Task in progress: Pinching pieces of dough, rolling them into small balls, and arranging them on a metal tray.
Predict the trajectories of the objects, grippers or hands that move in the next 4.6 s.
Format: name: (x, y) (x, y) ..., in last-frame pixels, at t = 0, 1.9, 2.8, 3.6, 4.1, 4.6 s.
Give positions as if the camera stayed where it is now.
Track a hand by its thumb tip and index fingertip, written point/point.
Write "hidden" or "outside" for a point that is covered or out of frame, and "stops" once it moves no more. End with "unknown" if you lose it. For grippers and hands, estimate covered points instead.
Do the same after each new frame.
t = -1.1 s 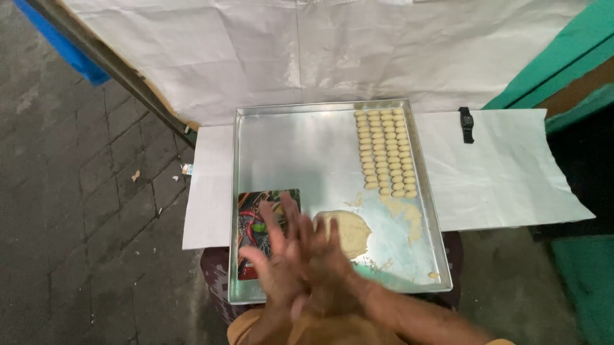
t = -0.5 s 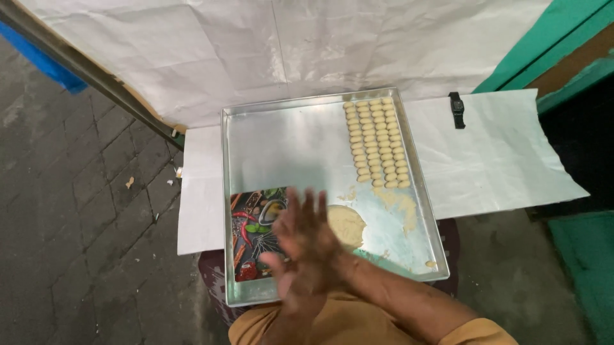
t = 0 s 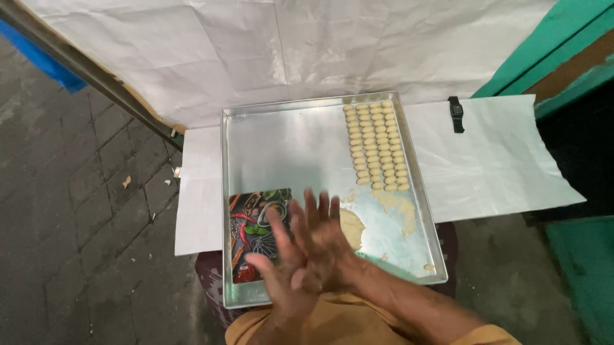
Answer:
left hand: (250, 256)/(275, 211) (265, 305)/(273, 242) (253, 275)/(276, 204) (263, 234)/(290, 192) (264, 214)/(306, 190) (281, 211)/(303, 193)
right hand: (295, 273)/(301, 206) (284, 267)/(296, 209) (282, 259)/(292, 204) (312, 221)/(303, 187) (287, 240)/(285, 196) (335, 237)/(331, 222)

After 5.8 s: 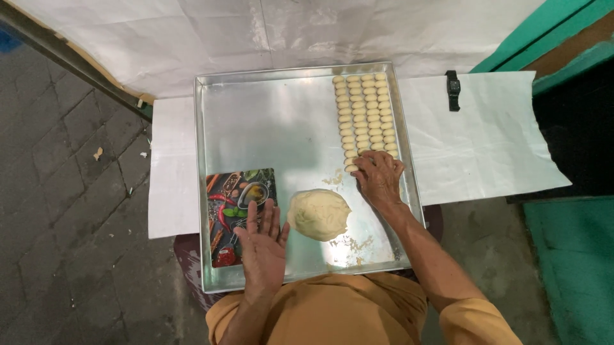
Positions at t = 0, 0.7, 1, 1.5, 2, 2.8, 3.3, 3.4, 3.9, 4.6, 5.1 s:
small lump of dough: hidden hidden hidden (367, 235) (319, 236) (242, 204) (242, 204) (242, 204) (242, 204) (253, 202) (288, 228)
left hand: (235, 232)/(252, 202) (319, 240)/(324, 221) (343, 251)/(342, 222) (343, 240)/(344, 219) (320, 241)/(319, 228) (203, 211)/(203, 200) (212, 208)/(209, 197) (213, 208)/(211, 197) (217, 206)/(215, 196) (258, 206)/(252, 196) (294, 234)/(293, 221)
right hand: (355, 173)/(355, 165) (339, 230)/(343, 208) (344, 218)/(343, 210) (363, 240)/(361, 233) (337, 233)/(336, 236) (365, 212)/(361, 213) (364, 211)/(360, 213) (364, 212)/(360, 214) (363, 210)/(359, 212) (343, 213)/(339, 211) (299, 229)/(299, 223)

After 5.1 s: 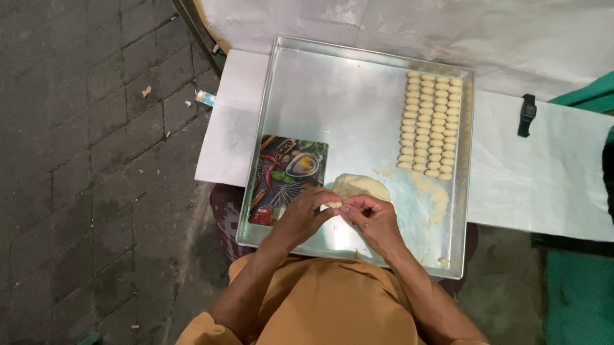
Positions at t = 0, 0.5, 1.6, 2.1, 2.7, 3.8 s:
small lump of dough: (334, 204) (337, 214) (290, 167) (290, 167) (324, 186) hidden
left hand: (339, 211)/(341, 199) (339, 217)/(341, 206) (267, 165)/(261, 150) (272, 165)/(268, 151) (315, 191)/(317, 185) (327, 257)/(377, 213)
right hand: (342, 209)/(343, 203) (347, 219)/(347, 215) (398, 207)/(397, 203) (400, 206)/(395, 205) (383, 205)/(375, 199) (343, 223)/(369, 165)

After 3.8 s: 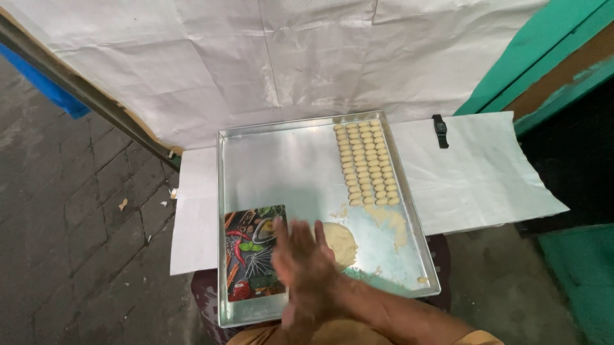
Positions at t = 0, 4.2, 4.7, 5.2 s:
right hand: (280, 271)/(284, 216) (283, 234)/(297, 208) (299, 240)/(299, 227) (287, 260)/(306, 214)

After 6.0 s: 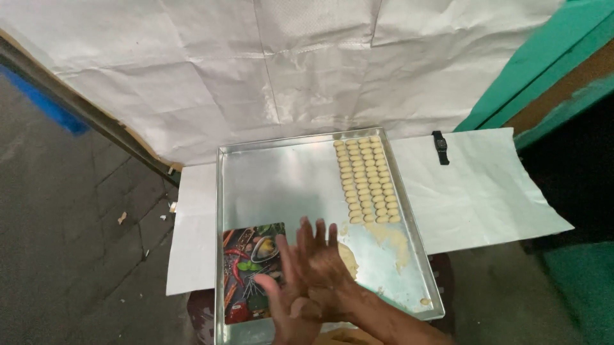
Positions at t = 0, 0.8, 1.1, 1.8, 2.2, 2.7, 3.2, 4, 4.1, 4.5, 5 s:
left hand: (258, 283)/(284, 240) (236, 278)/(269, 232) (258, 303)/(292, 253) (271, 280)/(283, 251) (247, 282)/(276, 239) (261, 282)/(280, 245) (278, 286)/(267, 253) (271, 283)/(284, 240) (266, 279)/(290, 236) (266, 287)/(284, 245) (256, 280)/(279, 235)
right hand: (270, 297)/(292, 245) (282, 315)/(279, 244) (289, 290)/(299, 226) (279, 304)/(288, 245) (253, 301)/(268, 254) (259, 330)/(264, 278) (281, 265)/(296, 216) (273, 329)/(284, 269) (304, 293)/(306, 228) (299, 312)/(300, 241) (282, 300)/(300, 233)

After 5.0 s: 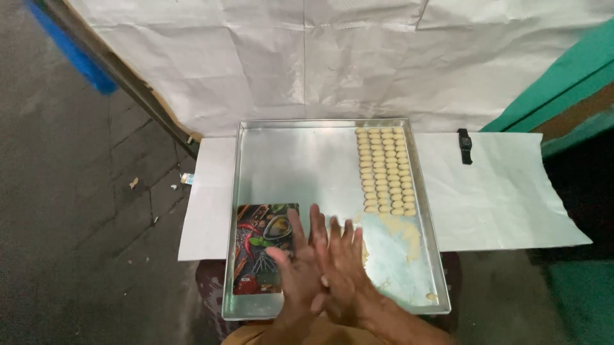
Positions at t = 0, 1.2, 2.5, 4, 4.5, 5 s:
left hand: (272, 255)/(299, 214) (272, 251)/(303, 213) (277, 259)/(310, 222) (283, 248)/(303, 207) (264, 255)/(294, 214) (280, 298)/(294, 241)
right hand: (296, 277)/(319, 214) (312, 280)/(308, 222) (305, 283)/(305, 223) (305, 278)/(289, 230) (326, 250)/(318, 214) (309, 279)/(312, 223)

